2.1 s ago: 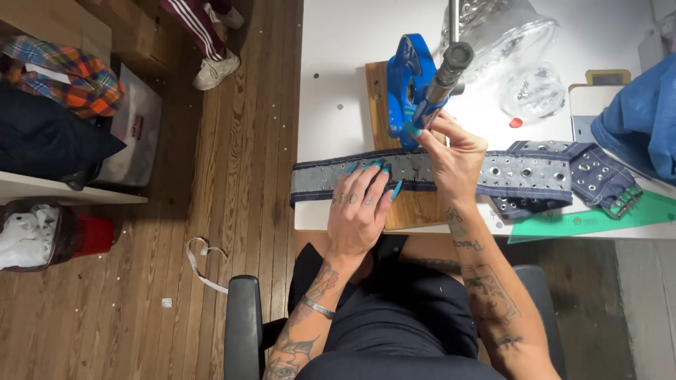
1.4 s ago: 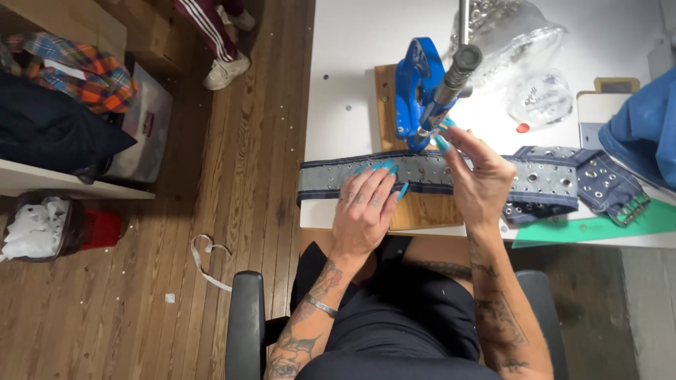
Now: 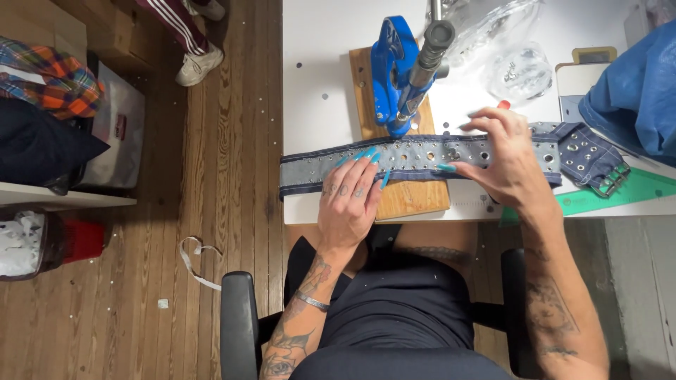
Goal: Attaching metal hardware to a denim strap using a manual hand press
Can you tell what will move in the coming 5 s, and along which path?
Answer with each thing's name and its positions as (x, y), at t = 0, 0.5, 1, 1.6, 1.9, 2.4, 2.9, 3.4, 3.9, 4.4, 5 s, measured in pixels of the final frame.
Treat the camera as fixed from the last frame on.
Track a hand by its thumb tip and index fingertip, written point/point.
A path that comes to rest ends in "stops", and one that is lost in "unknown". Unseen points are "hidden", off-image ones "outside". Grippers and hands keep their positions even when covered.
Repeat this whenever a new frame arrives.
small silver eyelet: (452, 154) hidden hidden (451, 110) (454, 103) (413, 114) (394, 121) hidden hidden hidden hidden
left hand: (379, 179)/(374, 164) (380, 178)/(375, 160) (379, 179)/(374, 161) (379, 179)/(376, 162) (378, 180)/(374, 161) (377, 179)/(374, 161) (377, 178)/(374, 160) (400, 214)/(391, 182) (379, 213)/(379, 179) (372, 190)/(360, 157) (375, 191)/(362, 158)
right hand: (452, 170)/(464, 128) (453, 155)/(456, 131) (447, 149)/(469, 142) (462, 128)/(456, 113) (464, 120)/(461, 106) (420, 122)/(423, 109) (400, 113)/(405, 107) (436, 183)/(441, 159) (491, 137)/(497, 119) (515, 83)/(536, 57) (552, 72)/(574, 56)

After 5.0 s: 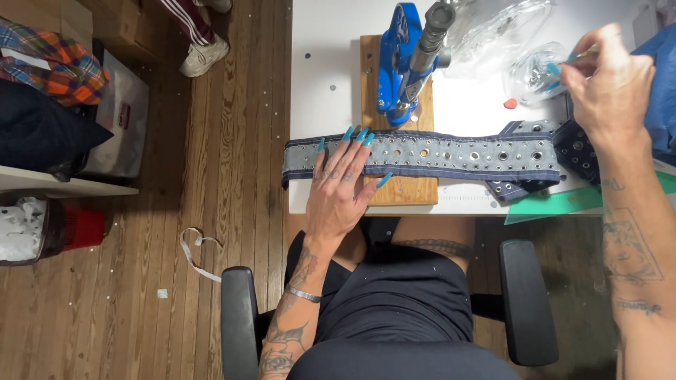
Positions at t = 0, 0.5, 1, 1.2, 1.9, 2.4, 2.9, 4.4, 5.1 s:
denim strap with metal eyelets and buckle: (454, 155) (454, 155) (444, 154) (444, 132) (440, 122) (432, 117) (434, 112) (431, 112) (429, 115)
small silver washer ring: (560, 63) (558, 53) (533, 53) (522, 52) (480, 52) (423, 94) hidden (400, 97) hidden
left hand: (378, 180)/(366, 146) (381, 158)/(359, 113) (385, 156)/(376, 133) (368, 116)/(369, 110) (353, 94)/(359, 90) (365, 103)/(359, 64) (380, 134)/(386, 126) (374, 129)/(381, 124) (381, 124)/(376, 132)
right hand: (558, 67)/(581, 51) (567, 54)/(572, 57) (465, 113)/(467, 109) (486, 72)/(497, 69) (492, 59)/(494, 51) (434, 105)/(431, 97) (449, 109)/(449, 108) (394, 107)/(400, 93) (455, 77)/(456, 53)

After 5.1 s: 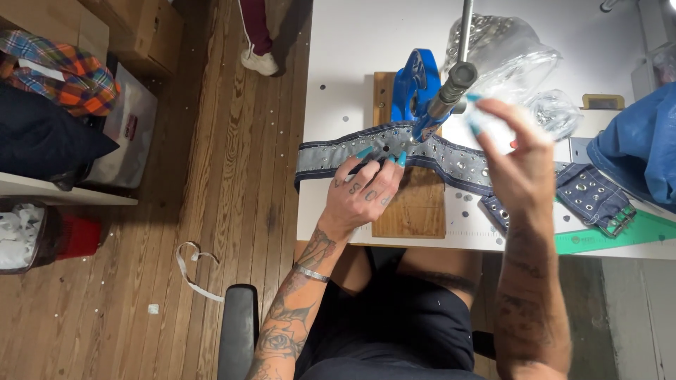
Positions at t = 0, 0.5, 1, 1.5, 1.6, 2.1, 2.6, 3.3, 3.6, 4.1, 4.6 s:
denim strap with metal eyelets and buckle: (447, 159) (445, 160) (443, 161) (442, 162) (440, 161) (436, 159) (443, 153) (454, 169) (457, 166) (466, 177) (472, 195)
metal lever handle of the blue hand press: (466, 23) (468, 9) (534, 61) (504, 122) (502, 122) (515, 142) (497, 159) (470, 32) stops
left hand: (399, 165)/(395, 172) (396, 166)/(392, 171) (393, 169)/(393, 171) (388, 171)/(393, 170) (390, 170)/(392, 170) (388, 168)/(390, 167) (393, 162)/(394, 164) (395, 178)/(400, 166) (399, 173)/(404, 168) (402, 194)/(408, 191) (395, 206)/(401, 205)
right hand: (475, 127)/(476, 104) (627, 21)/outside (614, 26)/(577, 9) (638, 229)/(585, 192) (644, 228)/(583, 188) (610, 255)/(587, 217) (548, 210)/(556, 218) (478, 114)/(491, 51) (434, 185)/(447, 144) (506, 187)/(494, 176) (516, 97)/(522, 101)

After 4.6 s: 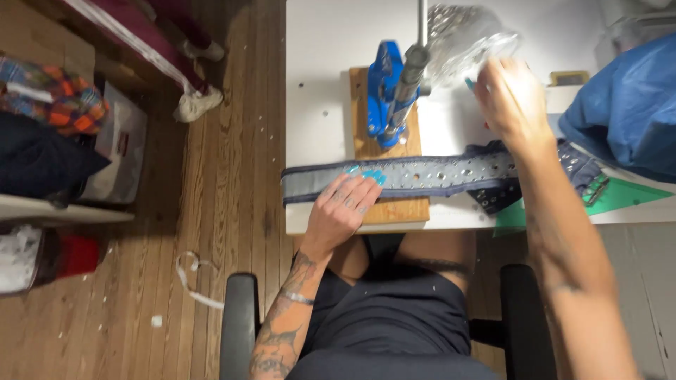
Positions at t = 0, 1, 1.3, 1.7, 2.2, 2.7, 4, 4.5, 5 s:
denim strap with metal eyelets and buckle: (444, 173) (430, 174) (430, 174) (430, 174) (426, 171) (437, 163) (435, 131) (433, 136) (432, 138)
small silver eyelet: hidden (455, 97) (407, 118) (392, 134) hidden hidden hidden hidden hidden
left hand: (372, 190)/(377, 188) (369, 192)/(367, 187) (370, 193)/(369, 183) (370, 194)/(368, 184) (361, 192)/(367, 180) (366, 178)/(374, 163) (350, 139)/(358, 130) (346, 144)/(356, 136) (346, 141)/(353, 136)
right hand: (478, 79)/(485, 83) (458, 96)/(461, 92) (411, 122)/(407, 129) (396, 127)/(395, 140) (418, 179)/(430, 148) (410, 188)/(417, 148) (425, 144)/(406, 124) (520, 12)/outside unknown

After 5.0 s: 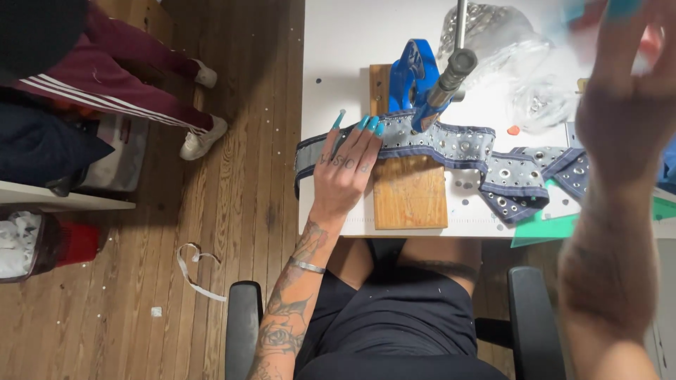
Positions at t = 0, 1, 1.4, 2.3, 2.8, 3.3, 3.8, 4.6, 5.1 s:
metal lever handle of the blue hand press: (462, 20) (462, 20) (462, 20) (462, 20) (475, 37) (491, 56) (510, 79) (506, 168) (502, 40)
small silver washer ring: hidden (549, 92) (423, 134) hidden hidden hidden hidden hidden hidden

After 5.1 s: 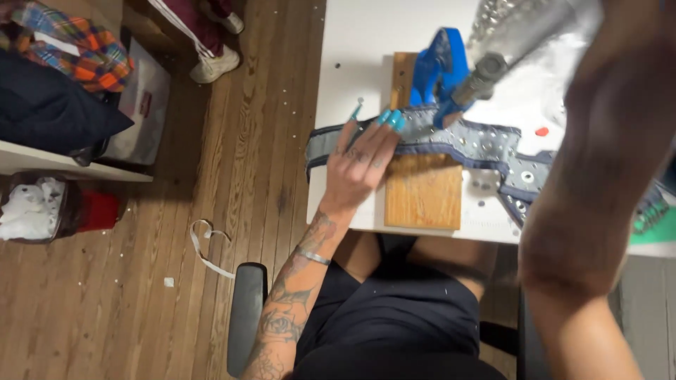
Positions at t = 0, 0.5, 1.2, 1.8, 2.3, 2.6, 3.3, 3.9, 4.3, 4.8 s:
denim strap with metal eyelets and buckle: (483, 144) (485, 147) (491, 182) (494, 191) (492, 187) (488, 194) (480, 191) (482, 140) stops
metal lever handle of the blue hand press: (549, 30) (508, 6) (508, 6) (508, 6) hidden hidden hidden hidden hidden hidden
left hand: (394, 141)/(399, 132) (387, 137)/(395, 123) (381, 167)/(392, 163) (393, 192)/(406, 183) (395, 171)/(366, 186) (373, 167)/(363, 178) (402, 163)/(398, 159) (399, 115)/(394, 133) (404, 124)/(398, 123) (441, 138)/(443, 120)
right hand: (625, 29)/(620, 5) (451, 184)/(488, 118) (520, 201)/(507, 200) (580, 183)/(580, 181) (546, 171)/(540, 157) (534, 182)/(540, 171) (476, 174)/(477, 165) (475, 117)/(485, 115) (470, 116)/(479, 102) (470, 116)/(480, 105)

